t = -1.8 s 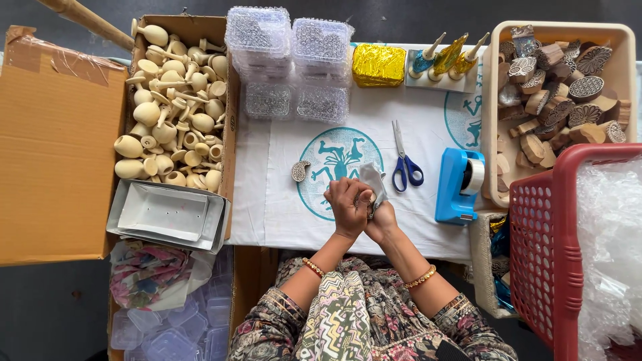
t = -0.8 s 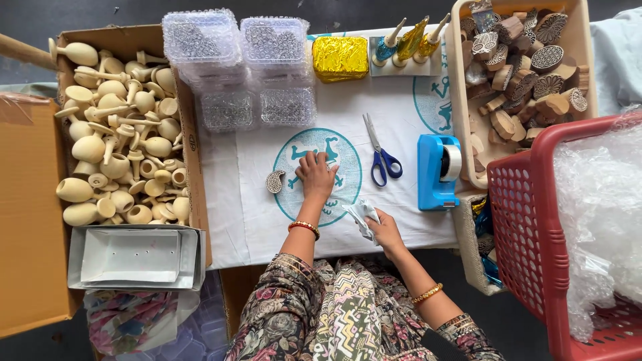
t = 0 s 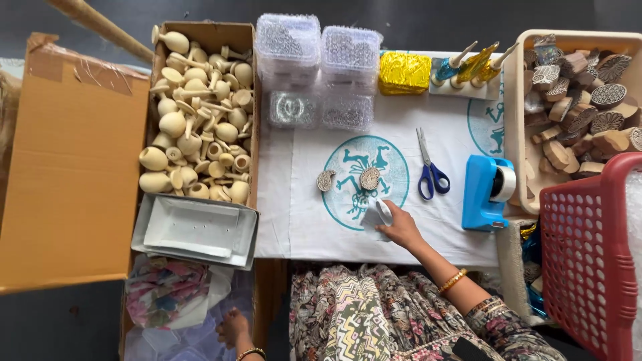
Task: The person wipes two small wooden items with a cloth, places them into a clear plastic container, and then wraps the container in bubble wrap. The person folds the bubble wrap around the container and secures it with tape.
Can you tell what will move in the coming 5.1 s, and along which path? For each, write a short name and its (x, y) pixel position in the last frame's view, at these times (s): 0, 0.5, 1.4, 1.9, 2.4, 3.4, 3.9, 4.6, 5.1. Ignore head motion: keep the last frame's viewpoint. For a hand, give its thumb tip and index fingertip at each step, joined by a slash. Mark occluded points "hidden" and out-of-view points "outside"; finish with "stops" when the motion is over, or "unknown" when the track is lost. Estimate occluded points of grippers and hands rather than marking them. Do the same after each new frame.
small grey cloth: (377, 216) (361, 212) (361, 205) (390, 199) (436, 191) (436, 186) (423, 184) (423, 180) (439, 189)
clear plastic container with hinged lid: hidden hidden (200, 312) (365, 205) (401, 204) (412, 193) (402, 196) (397, 196) (411, 194)
left hand: (232, 304)/(229, 309) (246, 277)/(242, 276) (187, 308)/(190, 301) (325, 241)/(340, 245) (351, 210)/(362, 208) (403, 184)/(430, 175) (389, 180)/(411, 170) (395, 188)/(415, 182) (393, 185)/(401, 168)
right hand: (374, 227)/(379, 201) (366, 219)/(367, 198) (365, 212)/(364, 193) (390, 201)/(389, 189) (425, 193)/(427, 184) (431, 207)/(430, 194) (423, 191)/(421, 185) (419, 188)/(419, 178) (443, 191)/(444, 179)

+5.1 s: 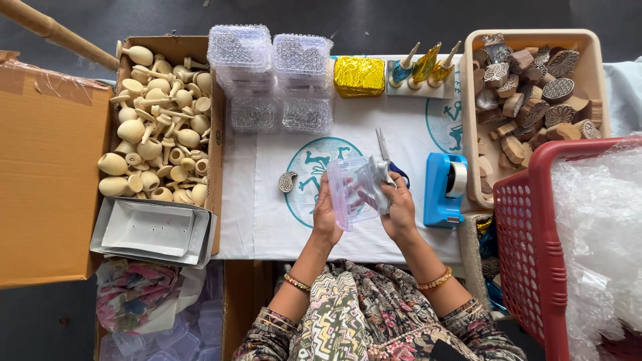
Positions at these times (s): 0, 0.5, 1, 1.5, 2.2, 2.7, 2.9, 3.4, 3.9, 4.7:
oval carved wooden block: (330, 180) (330, 180) (330, 180) (330, 180) (330, 180) (330, 180) (330, 180) (327, 180) (359, 185) (346, 183)
small grey cloth: (375, 183) (350, 199) (342, 179) (368, 185) (357, 177) (326, 208) (351, 199) (338, 184) stops
clear plastic container with hinged lid: (351, 192) (340, 193) (354, 210) (339, 187) (349, 199) (319, 169) (310, 176) (312, 162) (339, 168) (338, 178)
left hand: (328, 185)/(340, 167) (315, 194)/(346, 183) (350, 208)/(363, 204) (340, 198)/(340, 168) (357, 208)/(335, 174) (320, 180)/(304, 153) (321, 192)/(297, 161) (317, 183)/(302, 145) (339, 177)/(335, 146) (296, 198)/(291, 171)
right hand: (382, 184)/(383, 173) (360, 202)/(362, 198) (350, 184)/(343, 172) (364, 189)/(357, 178) (361, 180)/(361, 160) (344, 208)/(336, 202) (374, 213)/(365, 202) (325, 202)/(322, 171) (358, 197)/(357, 170) (358, 185)/(341, 170)

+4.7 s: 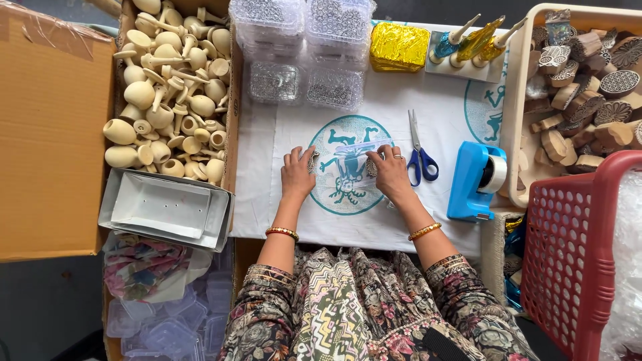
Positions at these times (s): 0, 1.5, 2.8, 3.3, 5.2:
oval carved wooden block: (371, 166) (385, 156) stops
paisley carved wooden block: (312, 160) (362, 163) stops
clear plastic container with hinged lid: (363, 160) (362, 162) (360, 165) (362, 167) (355, 142)
left hand: (314, 178)/(312, 149) (342, 172)/(330, 153) (346, 187)/(350, 159) (354, 189)/(353, 155) (357, 157)/(355, 128)
right hand: (383, 171)/(367, 153) (379, 186)/(390, 159) (374, 186)/(369, 159) (375, 190)/(370, 155) unknown

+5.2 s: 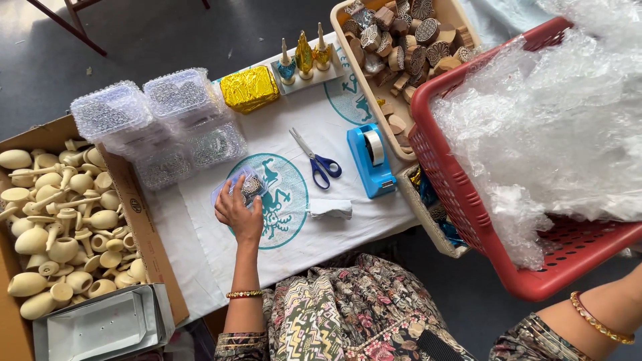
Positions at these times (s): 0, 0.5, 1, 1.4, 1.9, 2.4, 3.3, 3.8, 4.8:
sheet of bubble wrap: hidden (463, 199) (456, 188) (439, 176) (534, 237) (433, 185) (387, 157) (400, 184) (253, 153)
left hand: (260, 199)/(243, 178) (371, 207)/(370, 187) (423, 200)/(425, 186) (409, 168)/(411, 156) (532, 237)/(567, 194) (415, 175)/(416, 148) (352, 156)/(369, 153) (378, 169)/(392, 170) (242, 181)/(256, 169)

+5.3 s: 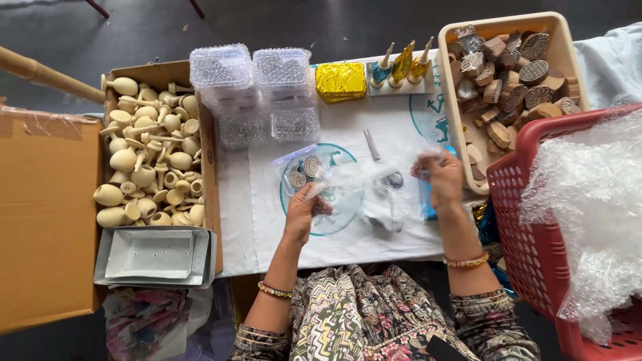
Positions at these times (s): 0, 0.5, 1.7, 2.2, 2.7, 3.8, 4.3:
sheet of bubble wrap: (369, 180) (336, 192) (334, 195) (336, 189) (325, 195) (308, 177) (313, 201)
left hand: (322, 192)/(333, 189) (298, 199)/(295, 192) (311, 191)/(311, 187) (305, 203)/(310, 199) (314, 221)/(322, 216) (274, 180)/(284, 179) (295, 213)/(293, 199)
right hand: (411, 161)/(408, 163) (376, 167)/(376, 168) (361, 189)/(357, 175) (379, 162)/(377, 163) (346, 146)/(351, 143) (349, 189)/(349, 145) (361, 201)/(353, 202)

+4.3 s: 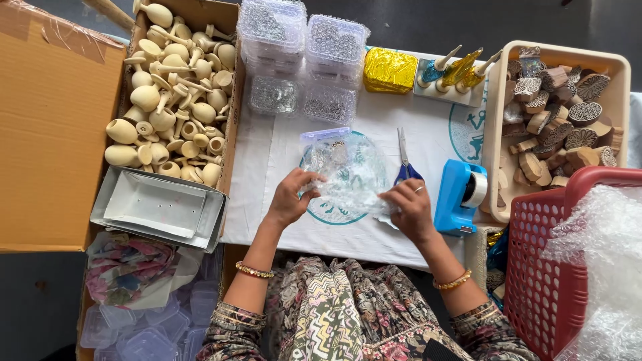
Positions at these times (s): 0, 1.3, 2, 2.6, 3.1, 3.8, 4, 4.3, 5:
oval carved wooden block: (339, 152) hidden hidden hidden hidden (344, 186) (343, 182) (347, 180) (347, 180)
paisley carved wooden block: (319, 156) hidden hidden hidden hidden (319, 185) (320, 180) (328, 180) (328, 180)
clear plastic container with hinged lid: (328, 150) (324, 153) (435, 112) (331, 178) (333, 175) (331, 182) (331, 178) (339, 177) (339, 177)
sheet of bubble wrap: (349, 189) (323, 209) (336, 180) (336, 174) stops
left hand: (320, 194)/(322, 179) (290, 243)/(294, 238) (336, 209)/(331, 178) (307, 215)/(309, 200) (312, 222)/(324, 201) (324, 218)/(331, 211) (326, 215)/(335, 203) (324, 172)/(326, 164) (333, 174)/(329, 154)
right hand: (390, 197)/(383, 196) (341, 176)/(333, 152) (429, 145)/(440, 103) (340, 200)/(331, 167) (343, 196)/(334, 162) (340, 183)/(335, 166) (343, 175)/(340, 162) (369, 172)/(367, 159) (372, 171)/(366, 159)

